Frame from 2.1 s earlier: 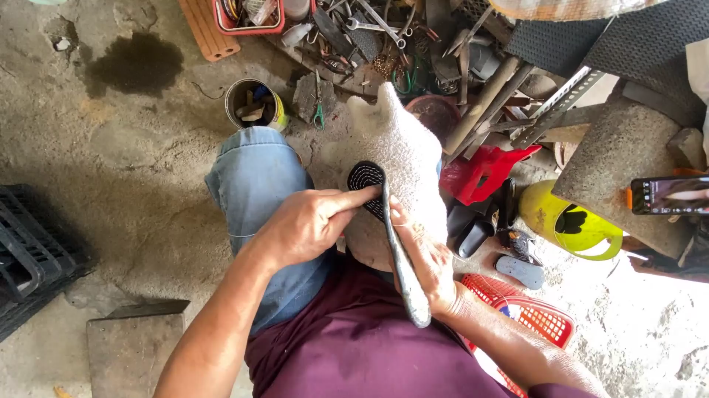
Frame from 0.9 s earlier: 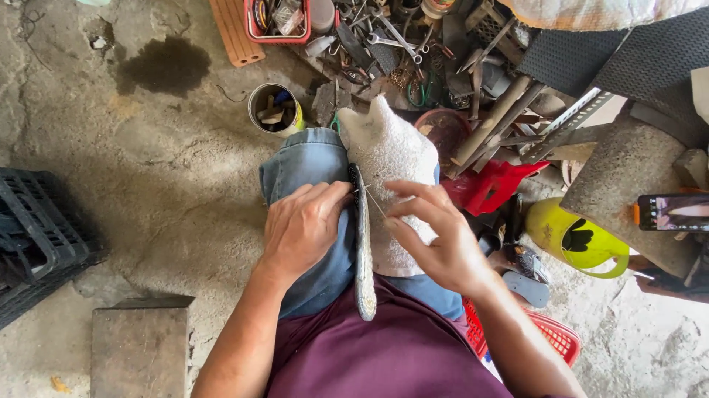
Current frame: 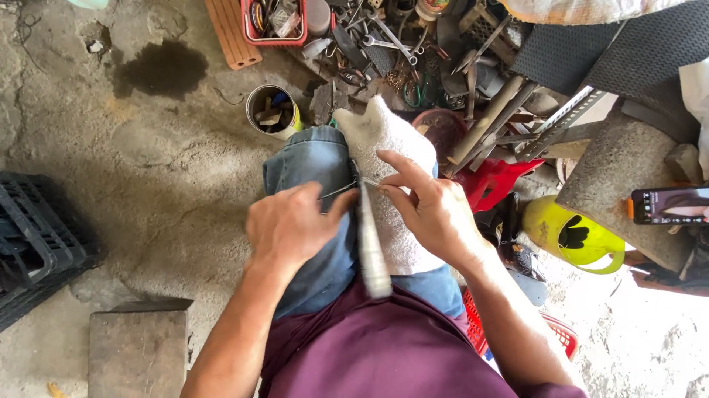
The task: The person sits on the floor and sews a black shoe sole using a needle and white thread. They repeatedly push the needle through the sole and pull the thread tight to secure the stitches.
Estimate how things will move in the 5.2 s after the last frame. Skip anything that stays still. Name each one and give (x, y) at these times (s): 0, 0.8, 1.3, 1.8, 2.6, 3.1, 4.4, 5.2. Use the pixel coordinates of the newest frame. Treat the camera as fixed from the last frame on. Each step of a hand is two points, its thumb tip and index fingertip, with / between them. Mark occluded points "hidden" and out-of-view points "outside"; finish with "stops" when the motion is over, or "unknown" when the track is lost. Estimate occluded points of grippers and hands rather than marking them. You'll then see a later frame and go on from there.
black shoe sole with white stitching: (370, 234) (393, 216) (392, 229) (396, 228) (405, 224) (405, 222) (343, 241) (355, 236)
metal sewing needle: (337, 191) (365, 206) (369, 208) (373, 209) (371, 186) (378, 206) (125, 265) (358, 222)
white thread: (370, 182) (348, 191) (361, 207) (361, 197) (374, 189) (372, 194) (342, 193) (352, 196)
left hand: (354, 197)/(314, 216) (389, 234)/(351, 222) (367, 243)/(368, 246) (361, 204)/(343, 219) (362, 179)/(351, 189) (361, 198)/(364, 200) (136, 284)/(125, 283) (345, 210)/(344, 209)
right hand: (390, 190)/(384, 155) (407, 245)/(414, 195) (410, 261)/(406, 222) (418, 267)/(418, 231) (423, 263)/(428, 231) (427, 262)/(432, 232) (529, 176)/(523, 189) (369, 321)/(369, 223)

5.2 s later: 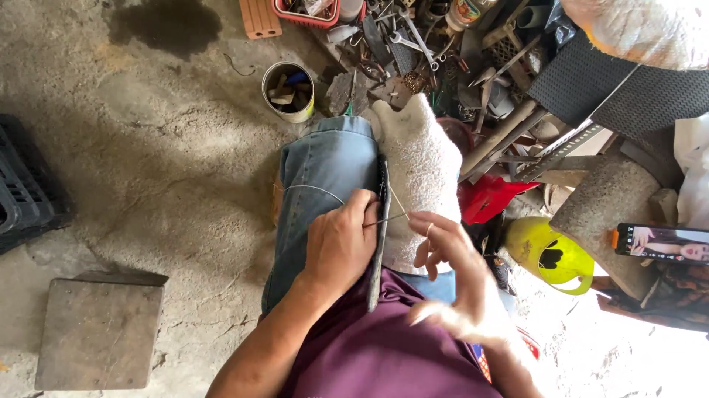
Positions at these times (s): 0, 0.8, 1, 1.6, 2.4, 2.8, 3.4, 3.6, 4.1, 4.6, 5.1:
black shoe sole with white stitching: (380, 234) (410, 231) (414, 230) (448, 218) (453, 217) (449, 221) (446, 222) (424, 223) (418, 222) (391, 232) (390, 235)
metal sewing needle: (385, 220) (404, 214) (404, 211) (393, 191) (427, 188) (426, 190) (423, 187) (405, 182) (396, 185) (387, 187) hidden
white thread: (392, 193) (334, 197) (334, 199) (355, 194) (372, 184) (370, 186) (371, 183) (342, 182) (429, 221) (401, 184) (416, 194)
left hand: (375, 206)/(372, 205) (395, 215)/(401, 204) (400, 214)/(409, 201) (383, 221)/(388, 192) (395, 222)/(419, 191) (394, 224)/(420, 193) (392, 221)/(415, 191) (375, 213)/(398, 183) (370, 200)/(399, 181) (358, 198)/(369, 193) (379, 185)/(379, 192)
right hand: (416, 322)/(411, 224) (407, 323)/(410, 259) (395, 258)/(425, 227) (461, 226)/(443, 243) (467, 227)/(455, 256) (463, 232)/(456, 233) (468, 234)/(454, 228) (424, 243)/(437, 208) (419, 245)/(426, 208) (472, 233)/(465, 228) (432, 210)/(431, 206)

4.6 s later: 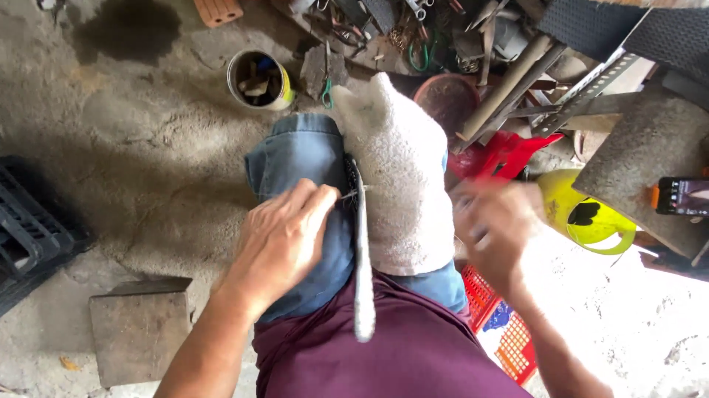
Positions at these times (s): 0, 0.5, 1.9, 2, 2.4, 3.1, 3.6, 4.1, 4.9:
black shoe sole with white stitching: (361, 243) (358, 249) (380, 230) (392, 226) (384, 234) (384, 248) (392, 239) (393, 234) (353, 243)
metal sewing needle: (351, 193) hidden (339, 209) (349, 204) (346, 227) (355, 205) (362, 191) (367, 201) (347, 208)
white thread: (367, 188) (374, 206) (342, 204) (350, 196) (346, 201) (345, 216) (356, 191) (357, 188) (339, 193)
left hand: (320, 212)/(331, 204) (337, 196)/(341, 202) (373, 240)/(323, 227) (386, 238)/(333, 225) (352, 225)/(350, 223) (354, 247)/(353, 254) (346, 181)/(338, 163) (358, 199)/(350, 207) (150, 272)/(143, 263)
right hand: (461, 227)/(450, 223) (395, 222)/(394, 218) (470, 304)/(452, 289) (448, 326)/(439, 272) (404, 276)/(404, 226) (407, 286)/(403, 240) (416, 277)/(411, 234) (418, 277)/(415, 235) (505, 193)/(502, 204)

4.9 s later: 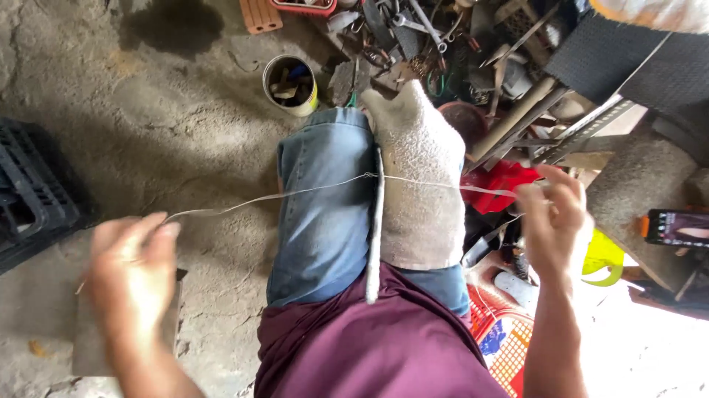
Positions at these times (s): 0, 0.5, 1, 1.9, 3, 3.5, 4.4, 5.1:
black shoe sole with white stitching: (377, 224) (373, 217) (401, 213) (436, 197) (425, 211) (410, 211) (392, 220) (390, 211)
metal sewing needle: (377, 190) (365, 192) (393, 213) (386, 176) (398, 177) hidden hidden hidden
white thread: (370, 176) (379, 169) (332, 189) (334, 191) (313, 185) (349, 183) (409, 178) (400, 175)
left hand: (176, 230)/(170, 221) (353, 186)/(357, 180) (383, 201)/(389, 189) (368, 214)/(381, 179) (369, 208)/(393, 176) (366, 194)/(396, 173) (379, 184)/(375, 189) (372, 173)/(378, 177)
right hand: (522, 193)/(517, 205) (403, 186)/(405, 183) (413, 323)/(428, 200) (457, 230)/(448, 202) (431, 241)/(440, 199) (418, 249)/(421, 203) (425, 191)/(423, 172) (414, 192)/(413, 151)

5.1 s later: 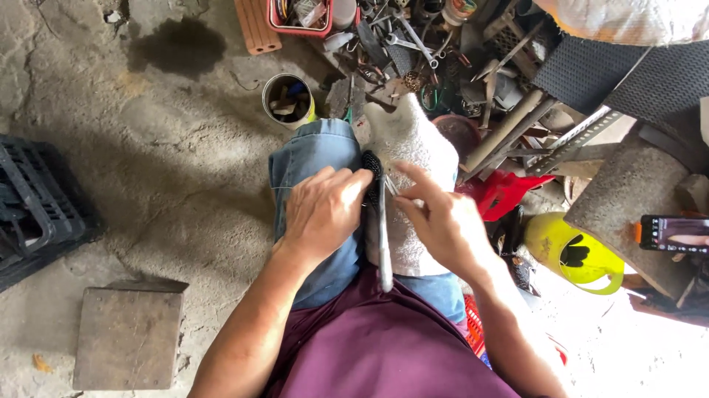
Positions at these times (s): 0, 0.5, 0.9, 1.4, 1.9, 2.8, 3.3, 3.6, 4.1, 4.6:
black shoe sole with white stitching: (381, 221) (340, 226) (387, 227) (406, 215) (395, 225) (384, 225) (364, 231) (369, 231) (396, 227) (407, 225)
metal sewing needle: hidden (295, 203) (354, 205) (380, 204) (397, 261) hidden hidden (357, 223) (390, 234) (397, 227)
white thread: (391, 187) (365, 188) (360, 195) (366, 183) (364, 199) (318, 215) (362, 191) (367, 194) (322, 212) (322, 210)
left hand: (361, 185)/(368, 189) (319, 215)/(281, 228) (378, 239)/(335, 224) (369, 203)/(367, 197) (379, 241)/(370, 259) (234, 259)/(252, 249) (240, 222)/(240, 212) (352, 217)/(353, 187) (375, 228)/(384, 204) (385, 222)/(392, 200)
right hand: (402, 203)/(401, 164) (411, 201)/(406, 172) (449, 251)/(438, 253) (421, 250)/(419, 209) (410, 255)/(405, 221) (384, 276)/(399, 228) (447, 212)/(455, 208) (383, 214)/(392, 212) (410, 319)/(418, 219) (387, 301)/(410, 236)

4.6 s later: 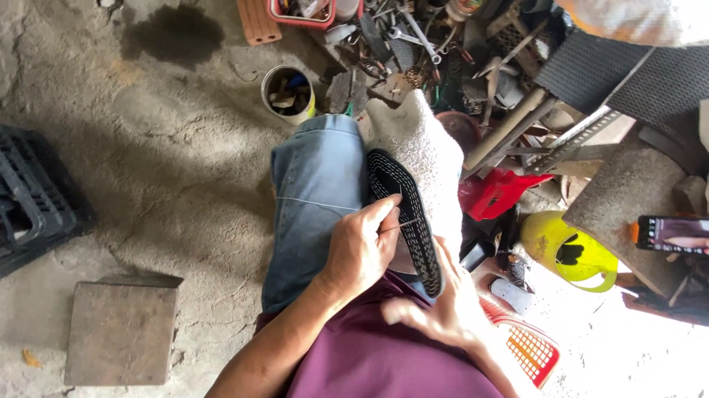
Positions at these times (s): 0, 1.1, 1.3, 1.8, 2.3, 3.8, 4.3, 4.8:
black shoe sole with white stitching: (412, 221) (431, 207) (427, 208) (397, 222) (400, 218) (346, 222) (412, 216) (415, 207)
metal sewing needle: (403, 223) (411, 185) (410, 185) hidden hidden (302, 200) (386, 190) (416, 224)
white thread: (327, 205) (344, 197) (345, 195) (426, 223) hidden (360, 192) (379, 183) (387, 187)
left hand: (391, 218)/(399, 197) (382, 218)/(405, 189) (382, 217)/(405, 189) (363, 209)/(385, 186) (369, 194)/(394, 179) (328, 216)/(280, 222) (410, 219)/(363, 207) (392, 211)/(391, 212)
right hand: (392, 297)/(416, 232) (448, 224)/(434, 239) (440, 234)/(436, 240) (398, 252)/(415, 210) (403, 253)/(413, 206) (410, 220)/(409, 213) (422, 290)/(446, 213) (437, 243)/(435, 204)

